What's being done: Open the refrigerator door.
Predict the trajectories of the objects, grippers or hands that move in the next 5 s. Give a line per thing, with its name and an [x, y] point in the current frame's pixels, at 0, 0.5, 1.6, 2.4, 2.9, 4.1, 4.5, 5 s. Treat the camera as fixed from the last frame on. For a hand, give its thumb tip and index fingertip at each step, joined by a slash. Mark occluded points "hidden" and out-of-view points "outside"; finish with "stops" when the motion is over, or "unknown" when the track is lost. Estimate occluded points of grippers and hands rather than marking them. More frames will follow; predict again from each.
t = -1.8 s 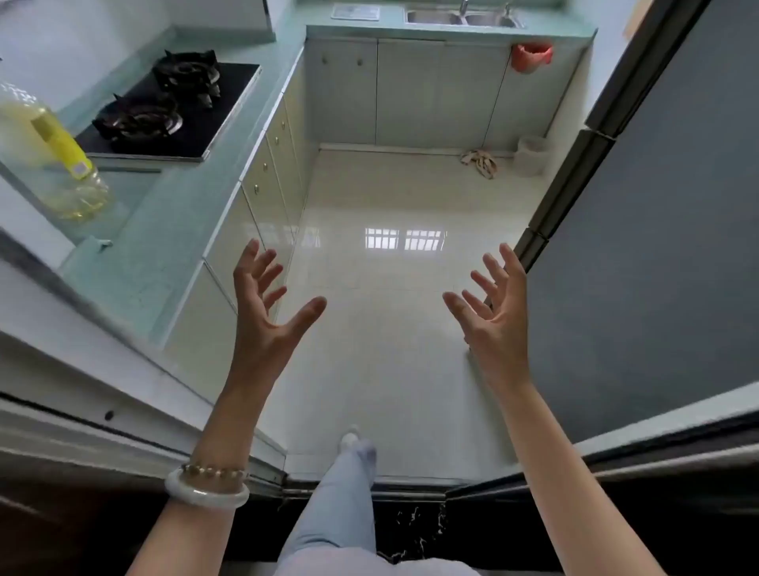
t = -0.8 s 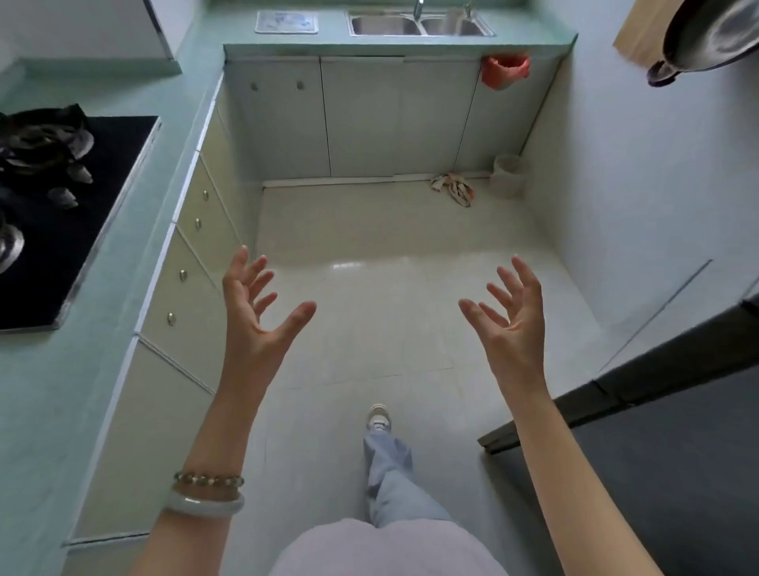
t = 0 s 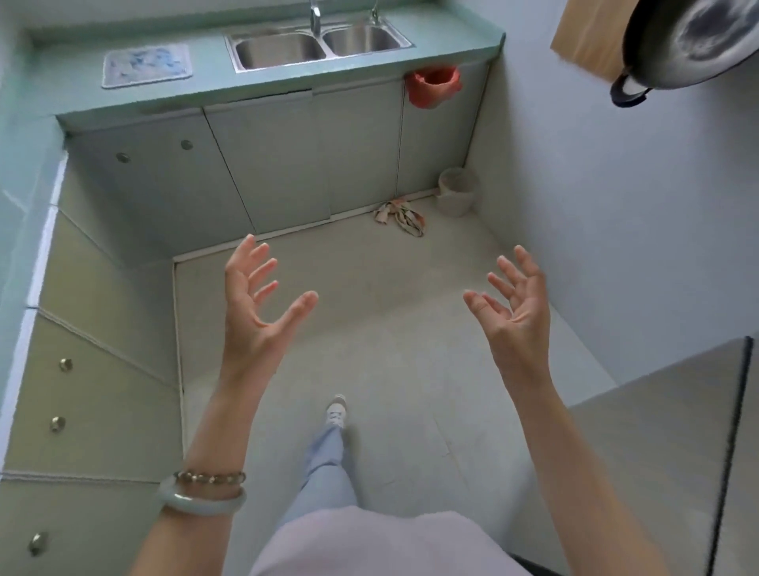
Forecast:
left hand: [312, 292]/[258, 234] [393, 128]/[382, 85] [675, 90]/[705, 66] outside outside outside outside outside
right hand: [467, 292]/[513, 246] [496, 171]/[545, 150] [717, 153]/outside outside outside outside outside outside

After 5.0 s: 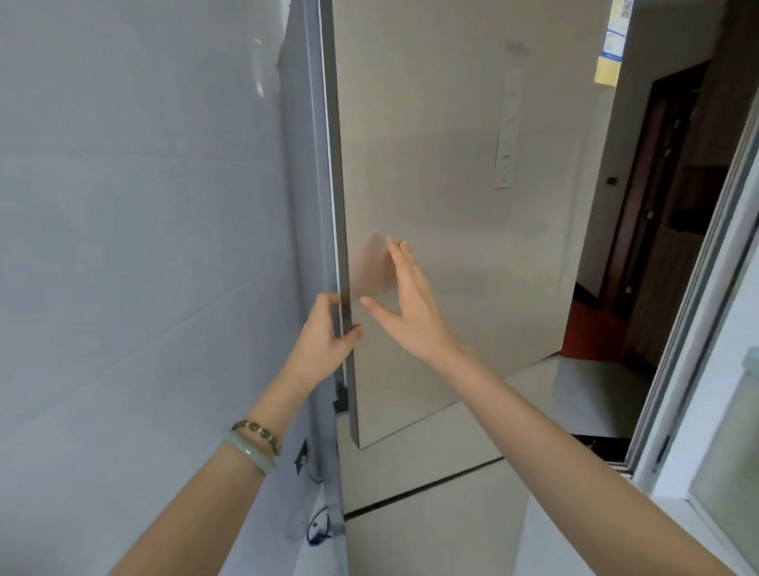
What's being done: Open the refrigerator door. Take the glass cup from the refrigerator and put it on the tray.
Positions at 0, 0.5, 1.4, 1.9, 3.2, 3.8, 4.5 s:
beige upper refrigerator door: [468, 202] [537, 250] outside outside outside stops
clear glass cup: hidden hidden [641, 391] [641, 391] [751, 379] outside outside
left hand: [361, 327]/[348, 302] [474, 410]/[445, 326] [691, 515]/[714, 479] [742, 498]/[743, 434] [728, 383]/[716, 341] outside/[752, 356] outside
right hand: [365, 297]/[393, 241] [480, 338]/[541, 266] outside outside [724, 366]/outside [735, 356]/outside outside

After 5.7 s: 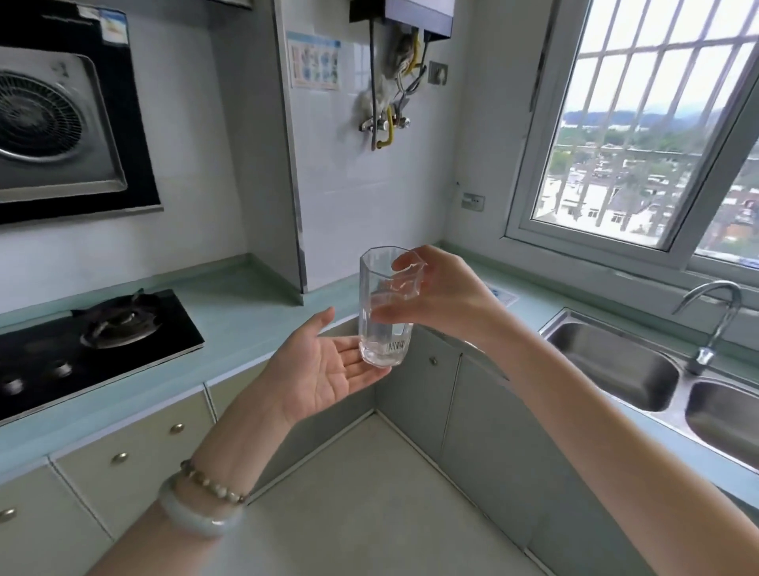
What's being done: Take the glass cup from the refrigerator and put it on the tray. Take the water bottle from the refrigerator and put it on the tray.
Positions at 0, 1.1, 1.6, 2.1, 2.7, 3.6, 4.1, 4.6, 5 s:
clear glass cup: [388, 306] [435, 218] [458, 217] [455, 245] [448, 266] [448, 267] [448, 267] [448, 267] hidden
left hand: [340, 311]/[380, 345] [423, 231]/[434, 248] [446, 233]/[455, 246] [443, 255]/[449, 263] [438, 273]/[443, 282] [440, 267]/[443, 278] [445, 222]/[447, 223] [478, 196]/[491, 178] [507, 198]/[539, 180]
right hand: [369, 316]/[388, 270] [429, 225]/[444, 210] [451, 223]/[463, 216] [449, 252]/[461, 244] [442, 270]/[452, 264] [443, 263]/[456, 258] [457, 229]/[477, 220] [491, 199]/[520, 182] [527, 206]/[563, 187]

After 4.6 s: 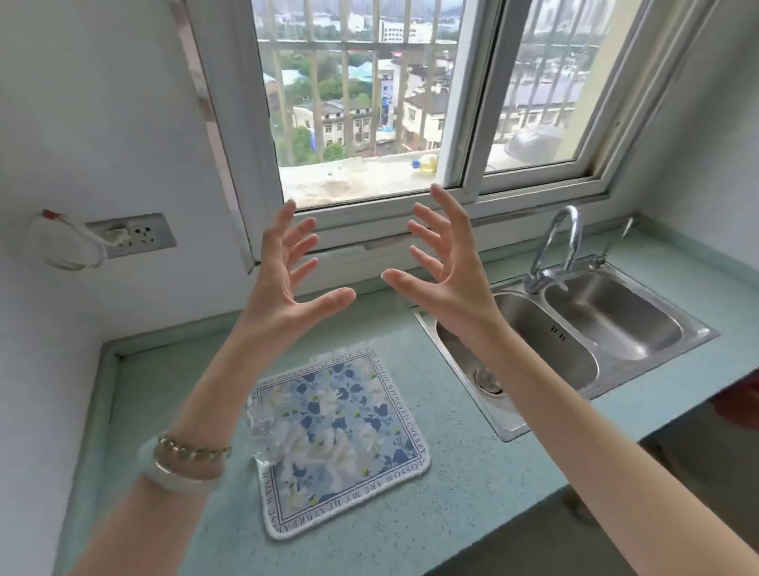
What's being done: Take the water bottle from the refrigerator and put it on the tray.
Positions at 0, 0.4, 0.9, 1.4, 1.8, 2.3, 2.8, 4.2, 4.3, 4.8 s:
left hand: [353, 294]/[299, 204] [591, 301]/[545, 186] outside unknown
right hand: [383, 276]/[430, 193] [649, 296]/outside unknown

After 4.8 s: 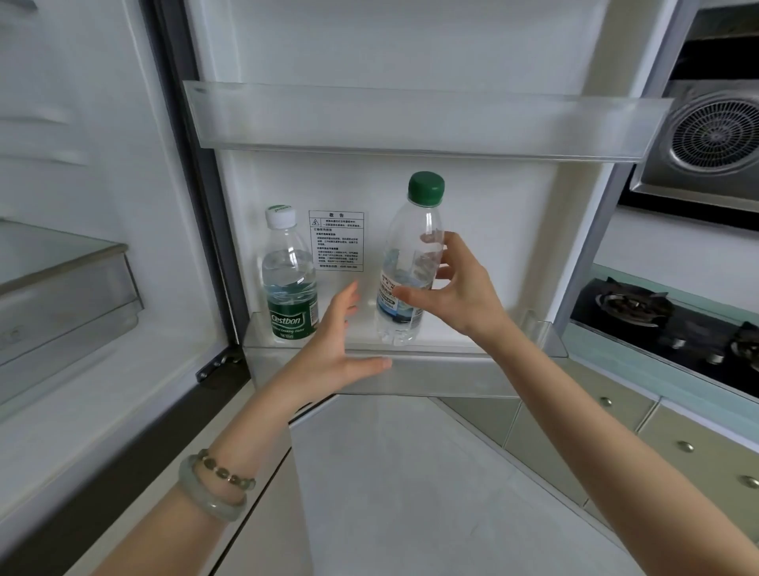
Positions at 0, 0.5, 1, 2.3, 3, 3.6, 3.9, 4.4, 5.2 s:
water bottle with green cap: [410, 259] [519, 247] [559, 292] outside outside hidden hidden hidden hidden
left hand: [390, 363]/[357, 281] [406, 349]/[391, 288] [418, 329]/[414, 296] outside outside outside unknown
right hand: [393, 291]/[420, 241] [498, 284]/[531, 227] [543, 323]/[567, 269] outside outside unknown

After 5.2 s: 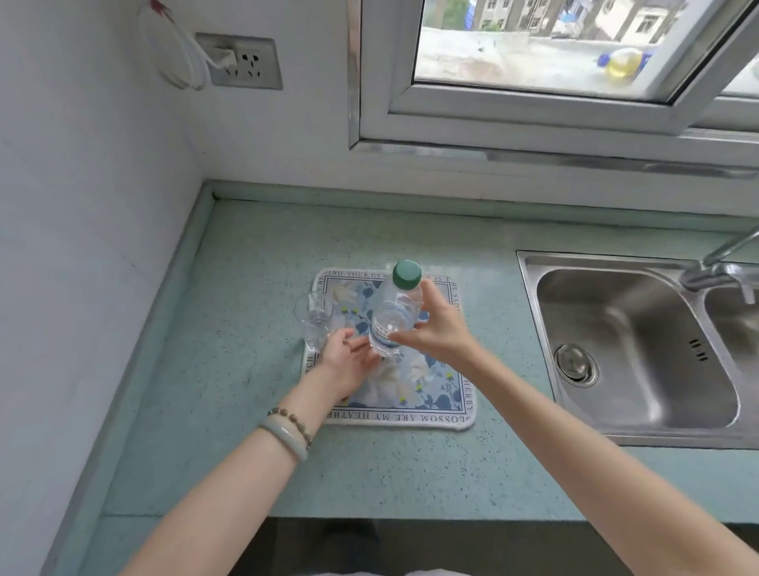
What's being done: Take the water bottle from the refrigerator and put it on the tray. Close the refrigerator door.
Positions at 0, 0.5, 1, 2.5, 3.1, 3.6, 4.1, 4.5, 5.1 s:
left hand: [355, 334]/[378, 342] [360, 340]/[370, 343] [386, 318]/[385, 314] unknown
right hand: [392, 338]/[400, 291] [388, 340]/[395, 296] [456, 341]/[500, 262] unknown

